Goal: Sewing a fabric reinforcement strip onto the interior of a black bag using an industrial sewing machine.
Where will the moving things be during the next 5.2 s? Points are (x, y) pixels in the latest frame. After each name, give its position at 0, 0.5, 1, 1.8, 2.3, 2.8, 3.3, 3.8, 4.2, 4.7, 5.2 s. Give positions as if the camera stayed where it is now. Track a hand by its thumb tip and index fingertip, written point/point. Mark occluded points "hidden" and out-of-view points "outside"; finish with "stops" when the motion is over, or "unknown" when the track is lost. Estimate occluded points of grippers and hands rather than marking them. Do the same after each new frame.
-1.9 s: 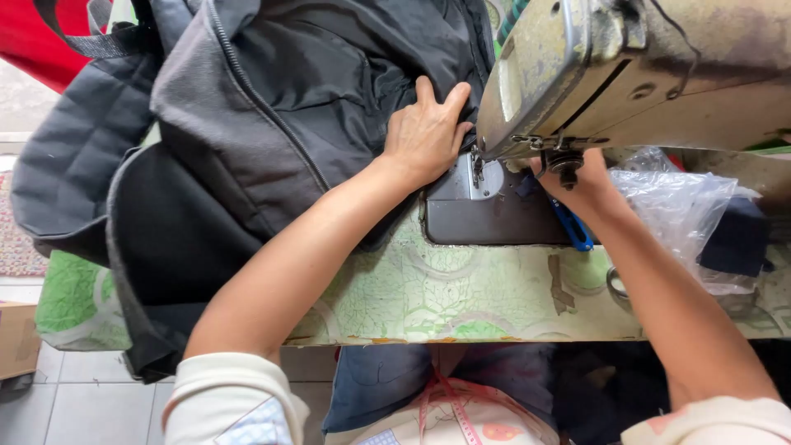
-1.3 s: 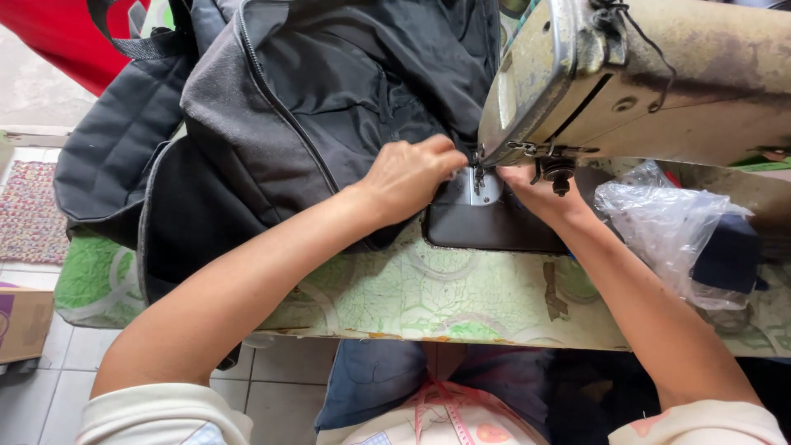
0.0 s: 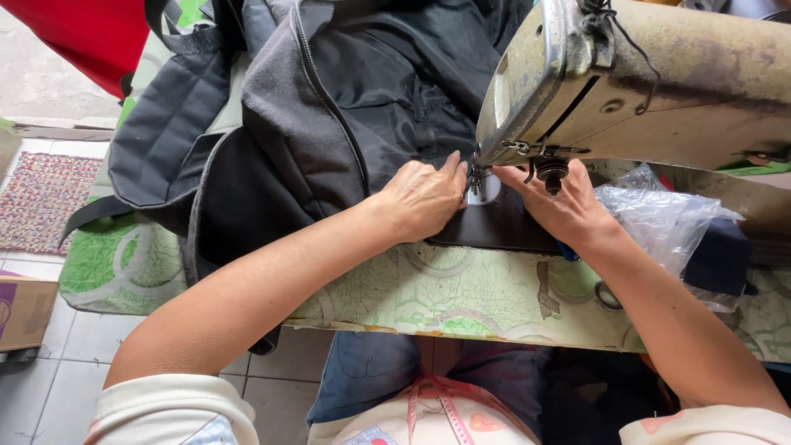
black and gray backpack: (321, 136) (325, 141) (332, 166) (344, 182) (338, 187) (339, 191) (338, 198) (343, 199) (344, 200) (344, 198) (347, 190)
left hand: (462, 199)/(464, 161) (452, 203)/(464, 177) (466, 262)/(464, 249) (425, 204)/(439, 173) (429, 216)/(425, 199) (446, 203)/(445, 169) (445, 220)/(463, 182) (452, 224)/(458, 180) (445, 228)/(447, 184) (442, 235)/(442, 187) (473, 220)/(476, 210)
right hand: (528, 182)/(498, 169) (547, 191)/(497, 170) (535, 234)/(495, 230) (503, 213)/(494, 193) (511, 214)/(507, 205) (512, 199)/(505, 178) (500, 211)/(487, 187) (513, 211)/(483, 191) (513, 214)/(486, 186) (524, 238)/(482, 217) (513, 243)/(499, 215)

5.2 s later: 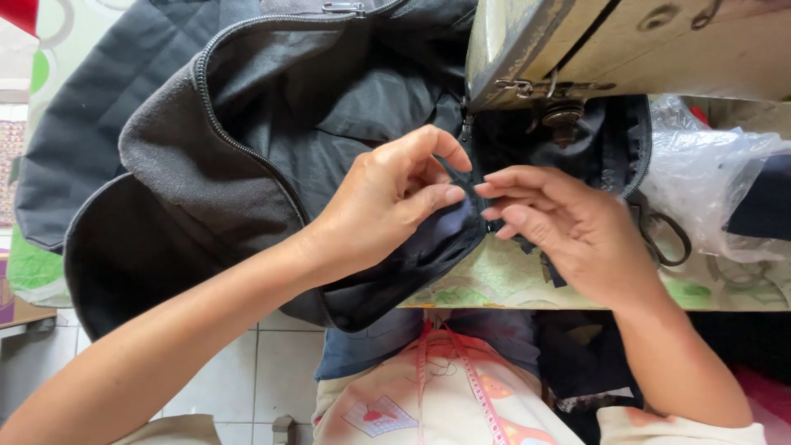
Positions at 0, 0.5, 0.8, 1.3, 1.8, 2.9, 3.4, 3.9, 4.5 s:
navy fabric strip: (442, 225) (447, 237) (451, 239) (450, 240) (444, 247) (467, 155) stops
left hand: (459, 192)/(462, 179) (460, 207)/(452, 182) (467, 215)/(475, 207) (463, 211)/(468, 205) (449, 217)/(457, 206) (438, 138)/(451, 111) (442, 136)/(451, 113) (447, 142)/(452, 111) (450, 140)/(453, 112)
right hand: (508, 216)/(491, 182) (485, 218)/(487, 198) (487, 222)/(499, 196) (476, 229)/(485, 206) (472, 225)/(475, 211) (472, 164)/(471, 162) (502, 203)/(483, 184) (521, 154)/(475, 150) (518, 159)/(470, 165)

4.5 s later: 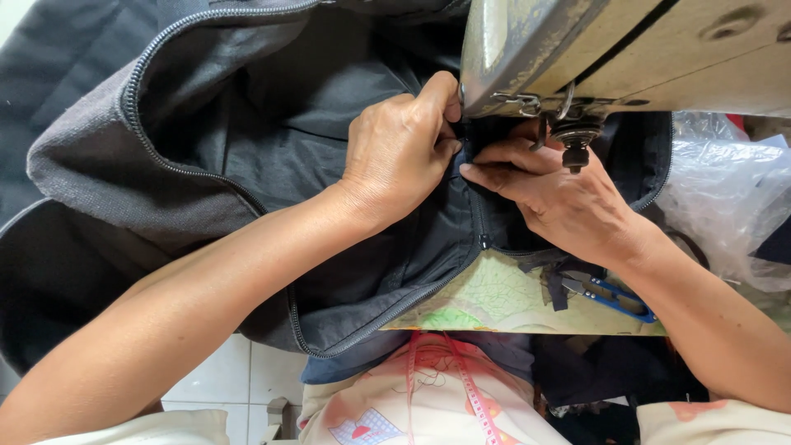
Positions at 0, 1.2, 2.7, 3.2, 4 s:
black and gray backpack: (290, 155) (292, 166) (286, 153) (285, 149) (270, 164)
navy fabric strip: (459, 163) (456, 154) (463, 148) (465, 156) (432, 154)
left hand: (443, 143)/(447, 112) (447, 213)/(454, 156) (448, 184)/(462, 141) (439, 196)/(459, 143) (367, 180)/(401, 180)
right hand: (520, 166)/(465, 174) (537, 198)/(471, 170) (507, 175)/(468, 162) (516, 174)/(472, 163) (517, 179)/(472, 166)

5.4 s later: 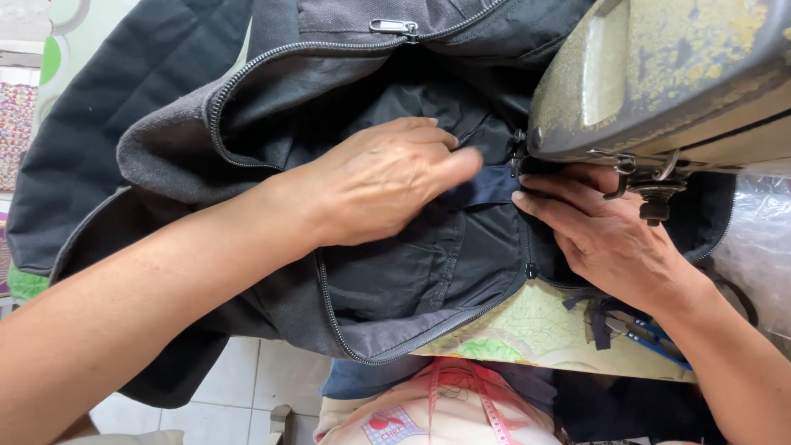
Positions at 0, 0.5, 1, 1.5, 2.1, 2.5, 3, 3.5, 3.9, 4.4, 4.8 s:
black and gray backpack: (340, 185) (338, 186) (341, 184) (335, 177) (345, 172) (351, 169) (347, 169) (345, 171) (343, 172) (347, 170) (358, 172)
navy fabric strip: (487, 187) (496, 183) (491, 183) (497, 181) (499, 172) (503, 176) (509, 182) (507, 179) (507, 178) (510, 179) (517, 184)
left hand: (419, 173)/(445, 179) (449, 156)/(450, 186) (453, 163)/(432, 201) (463, 210)/(461, 211) (494, 222)/(512, 180) (497, 214)/(511, 184) (495, 225)/(509, 185) (491, 229)/(505, 190) (492, 224)/(503, 188) (499, 219)/(508, 192) (496, 221)/(511, 197)
right hand: (561, 211)/(519, 199) (558, 211)/(519, 198) (557, 212)/(517, 197) (566, 211)/(522, 187) (566, 204)/(521, 191) (586, 200)/(553, 174) (587, 201)/(554, 174) (589, 186)/(603, 175) (576, 180)/(590, 178) (573, 196)/(549, 193) (659, 273)/(646, 255)

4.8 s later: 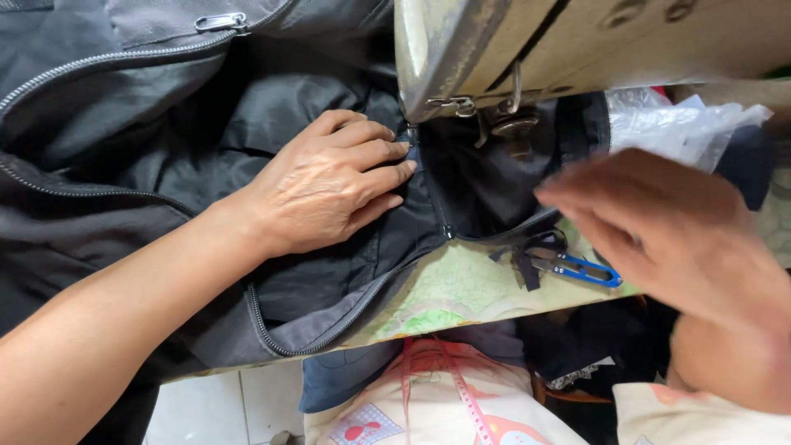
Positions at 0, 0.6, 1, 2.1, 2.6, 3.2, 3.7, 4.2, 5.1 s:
black and gray backpack: (247, 179) (230, 201) (221, 188) (234, 180) (243, 180) (236, 178) (241, 171) (236, 171) (235, 164)
navy fabric strip: (414, 156) (407, 167) (408, 162) (408, 157) (410, 154) (408, 150) (407, 147) (406, 145) (402, 137)
blue thread snips: (576, 267) (629, 281) (441, 243) hidden (610, 209) stops
left hand: (404, 196)/(413, 170) (400, 207)/(406, 179) (400, 202)/(408, 175) (400, 194)/(406, 171) (400, 189)/(406, 167) (398, 186)/(408, 162) (398, 185)/(409, 160) (396, 184)/(404, 159) (393, 180)/(404, 151)
right hand: (560, 210)/(542, 195) (647, 286)/(634, 257) (456, 229)/(482, 250) (533, 218)/(499, 194) (467, 198)/(424, 159) (472, 181)/(425, 152) (463, 180)/(422, 155) (464, 175)/(421, 157) (467, 168)/(422, 150)

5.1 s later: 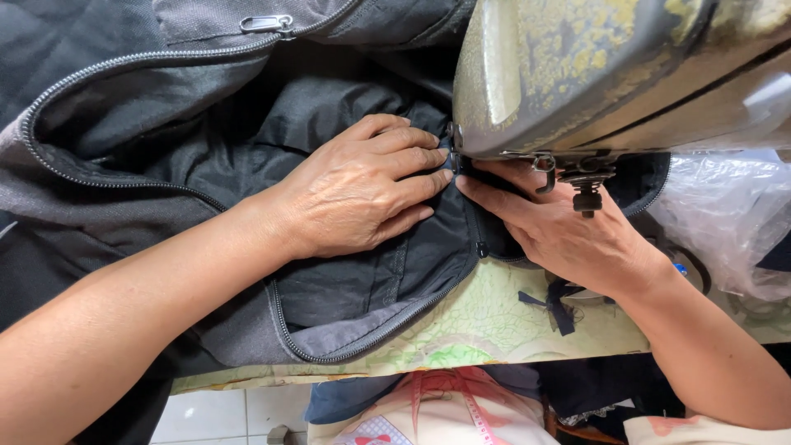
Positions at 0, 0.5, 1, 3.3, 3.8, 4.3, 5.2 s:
black and gray backpack: (272, 179) (269, 176) (267, 171) (260, 171) (261, 168) (257, 165) (235, 202)
navy fabric strip: (447, 163) (447, 159) (444, 154) (442, 141) (439, 137) (440, 139) (404, 145)
left hand: (435, 209)/(449, 179) (435, 205)/(451, 175) (432, 200)/(447, 170) (431, 190)/(443, 160) (429, 189)/(441, 160) (432, 180)/(434, 152) (401, 177)/(361, 103)
right hand: (511, 201)/(466, 178) (515, 198)/(465, 180) (516, 192)/(472, 160) unknown

